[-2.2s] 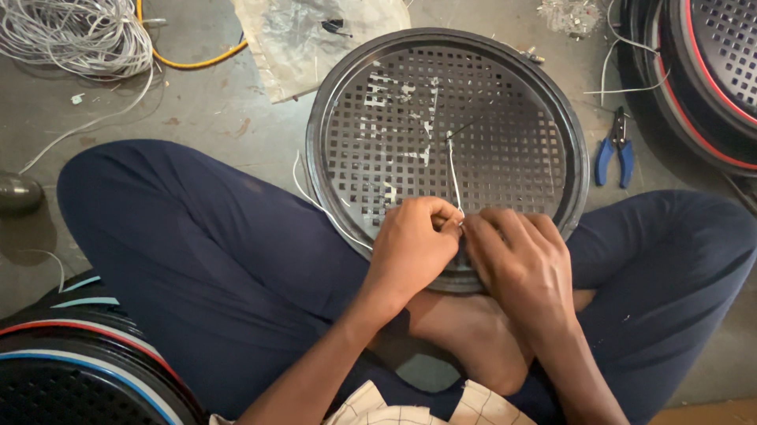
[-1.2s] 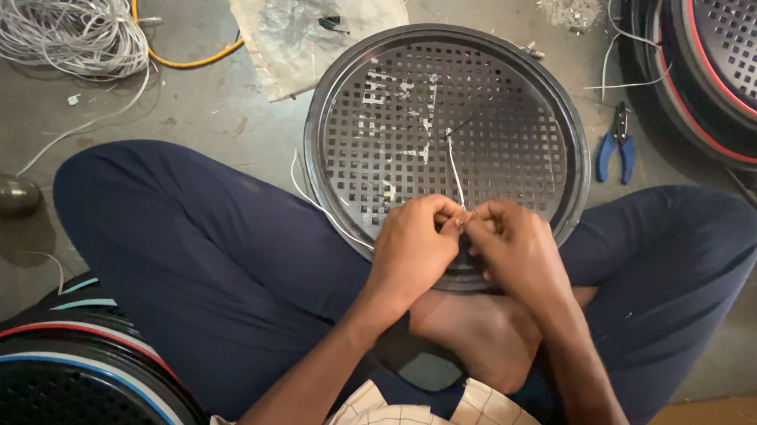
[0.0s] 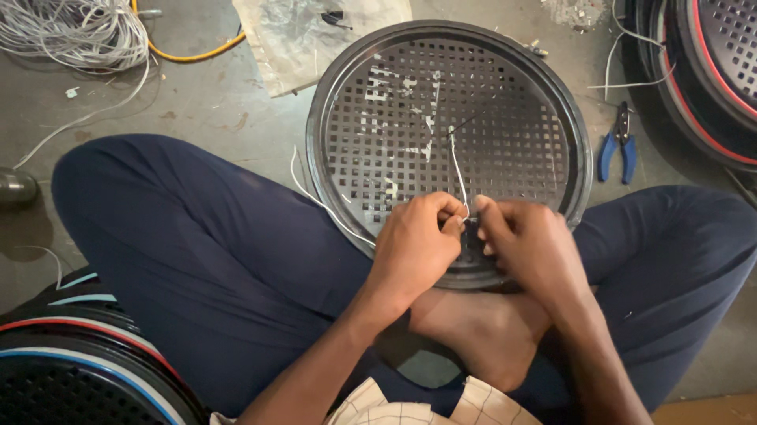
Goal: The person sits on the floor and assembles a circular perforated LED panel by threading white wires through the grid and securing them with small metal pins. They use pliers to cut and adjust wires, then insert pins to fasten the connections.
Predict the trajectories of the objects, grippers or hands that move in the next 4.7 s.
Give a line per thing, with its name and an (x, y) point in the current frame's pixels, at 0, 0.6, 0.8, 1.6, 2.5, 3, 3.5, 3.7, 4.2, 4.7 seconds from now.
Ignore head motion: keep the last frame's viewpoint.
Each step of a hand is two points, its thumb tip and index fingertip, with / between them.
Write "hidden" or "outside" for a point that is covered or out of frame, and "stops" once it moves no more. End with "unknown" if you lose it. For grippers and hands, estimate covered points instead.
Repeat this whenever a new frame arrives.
right hand: (481, 206)/(488, 230) (470, 233)/(477, 224) (477, 219)/(488, 227) (484, 228)/(488, 212) (474, 236)/(471, 220) (476, 233)/(484, 220) (504, 197)/(501, 211) (486, 215)/(481, 208) (468, 223)/(466, 221) (482, 220)/(482, 203)

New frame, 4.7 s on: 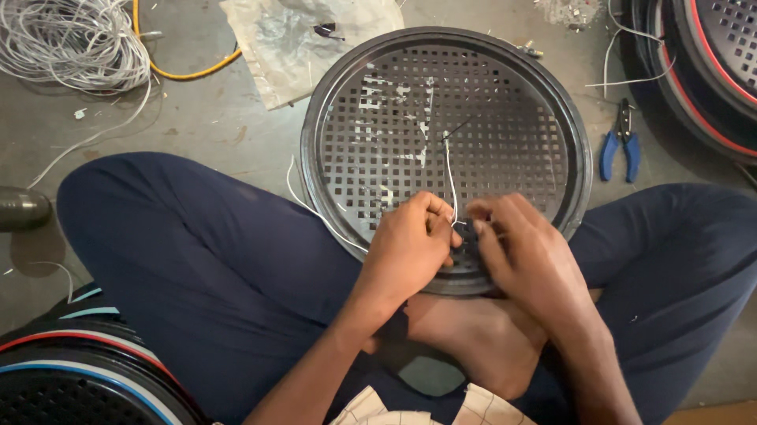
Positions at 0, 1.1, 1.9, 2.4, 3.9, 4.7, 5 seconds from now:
left hand: (448, 215)/(450, 221) (449, 218)/(451, 226) (462, 220)/(457, 228) (463, 223)/(450, 226) (456, 218)/(450, 224) (457, 224)/(454, 231) (456, 227)/(453, 231)
right hand: (477, 225)/(477, 208) (463, 220)/(458, 229) (466, 227)/(462, 234) (468, 225)/(463, 232) (473, 226)/(464, 229) (466, 227)/(461, 238) (468, 233)/(462, 237)

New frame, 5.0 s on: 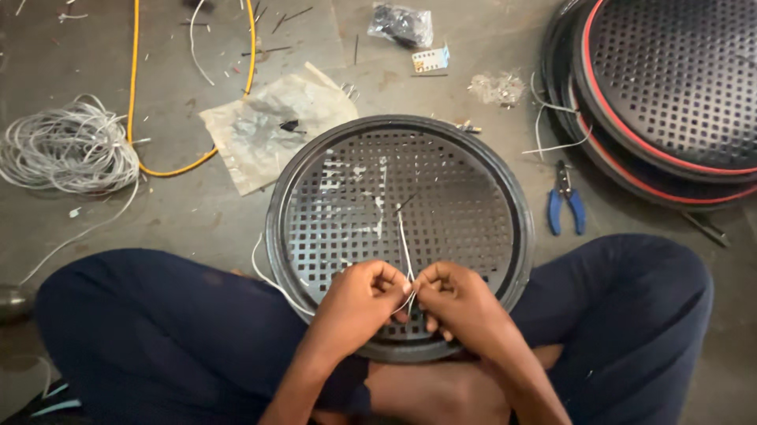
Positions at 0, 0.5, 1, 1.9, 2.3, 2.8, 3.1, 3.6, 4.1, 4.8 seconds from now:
white wire: (409, 270) (412, 263) (402, 257) (407, 262) (405, 264) (408, 260) stops
left hand: (405, 285)/(405, 289) (410, 273)/(408, 279) (401, 269)/(401, 274) (402, 271)/(405, 280) (401, 276)/(403, 280) (405, 275)/(406, 278) stops
right hand: (419, 290)/(415, 294) (425, 279)/(415, 283) (407, 270)/(406, 275) (421, 275)/(413, 281) (415, 278)/(412, 285) (417, 275)/(409, 283) (412, 273)/(410, 283) (414, 274)/(412, 282) (414, 271)/(412, 281) (416, 268)/(413, 280)

